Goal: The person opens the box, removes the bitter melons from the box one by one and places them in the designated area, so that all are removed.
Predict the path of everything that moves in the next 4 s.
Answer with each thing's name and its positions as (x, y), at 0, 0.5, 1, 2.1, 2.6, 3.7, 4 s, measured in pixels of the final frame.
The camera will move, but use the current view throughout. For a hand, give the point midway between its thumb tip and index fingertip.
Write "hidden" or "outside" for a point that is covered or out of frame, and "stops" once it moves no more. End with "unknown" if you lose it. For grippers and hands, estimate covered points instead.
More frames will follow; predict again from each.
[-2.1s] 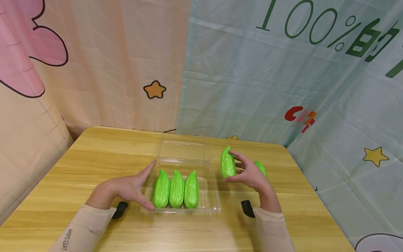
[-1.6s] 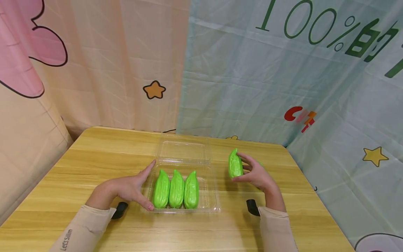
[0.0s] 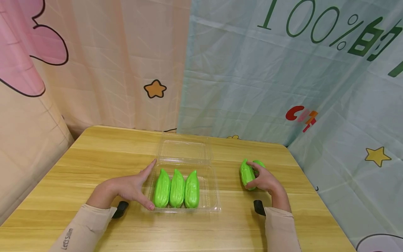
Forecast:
right hand: (246, 176) (245, 175) (244, 174) (243, 170) (240, 163) (222, 163) (216, 165)

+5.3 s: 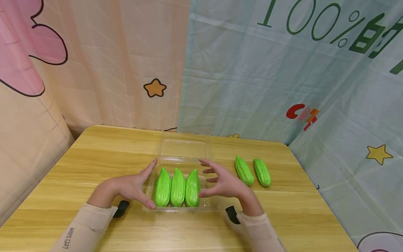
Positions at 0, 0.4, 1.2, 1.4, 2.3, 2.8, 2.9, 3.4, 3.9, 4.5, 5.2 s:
green bitter melon: (193, 188) (193, 188) (193, 188) (193, 188) (193, 189) (193, 189) (193, 189) (193, 187) (193, 186) (193, 182) (194, 178)
right hand: (196, 177) (193, 180) (189, 187) (188, 188) (186, 190) (186, 191) (186, 191) (186, 190) (186, 188) (189, 183) (191, 180)

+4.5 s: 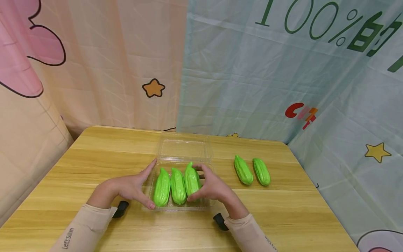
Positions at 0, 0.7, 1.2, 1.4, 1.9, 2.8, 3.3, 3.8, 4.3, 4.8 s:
green bitter melon: (243, 171) (243, 171) (243, 171) (243, 171) (243, 171) (243, 171) (243, 171) (243, 171) (245, 162) (250, 163)
green bitter melon: (192, 181) (193, 178) (197, 171) (200, 170) (208, 164) (225, 164) (227, 168) (229, 169) (232, 168) (236, 168)
right hand: (188, 183) (190, 180) (195, 174) (198, 172) (206, 167) (224, 165) (226, 169) (228, 169) (231, 168) (235, 168)

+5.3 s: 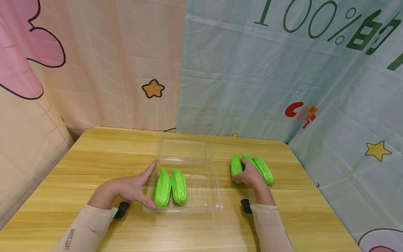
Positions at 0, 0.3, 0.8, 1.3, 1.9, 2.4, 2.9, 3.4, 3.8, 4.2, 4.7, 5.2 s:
right hand: (236, 170) (237, 169) (238, 169) (235, 165) (230, 163) (226, 160) (218, 160) (208, 165) (204, 167) (196, 172) (187, 178) (179, 184)

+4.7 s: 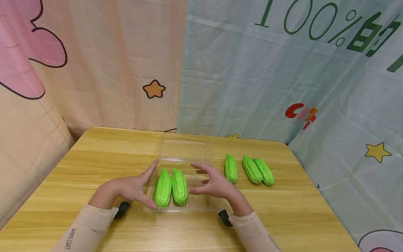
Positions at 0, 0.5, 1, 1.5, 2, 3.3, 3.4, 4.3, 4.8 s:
green bitter melon: (179, 187) (179, 187) (179, 187) (180, 187) (181, 187) (190, 177) (191, 175) (203, 167) (210, 164)
right hand: (188, 178) (179, 184) (176, 185) (174, 188) (175, 189) (186, 179) (187, 178) (199, 170) (208, 166)

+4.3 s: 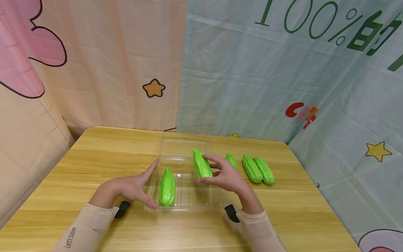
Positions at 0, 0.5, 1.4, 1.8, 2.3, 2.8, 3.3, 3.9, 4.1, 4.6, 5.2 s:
green bitter melon: (203, 167) (210, 163) (230, 161) (237, 163) (241, 163) (244, 164) (242, 167) stops
right hand: (199, 169) (207, 166) (227, 161) (234, 162) (238, 163) (241, 164) (240, 167) (237, 165) (235, 161) (223, 160) (204, 166)

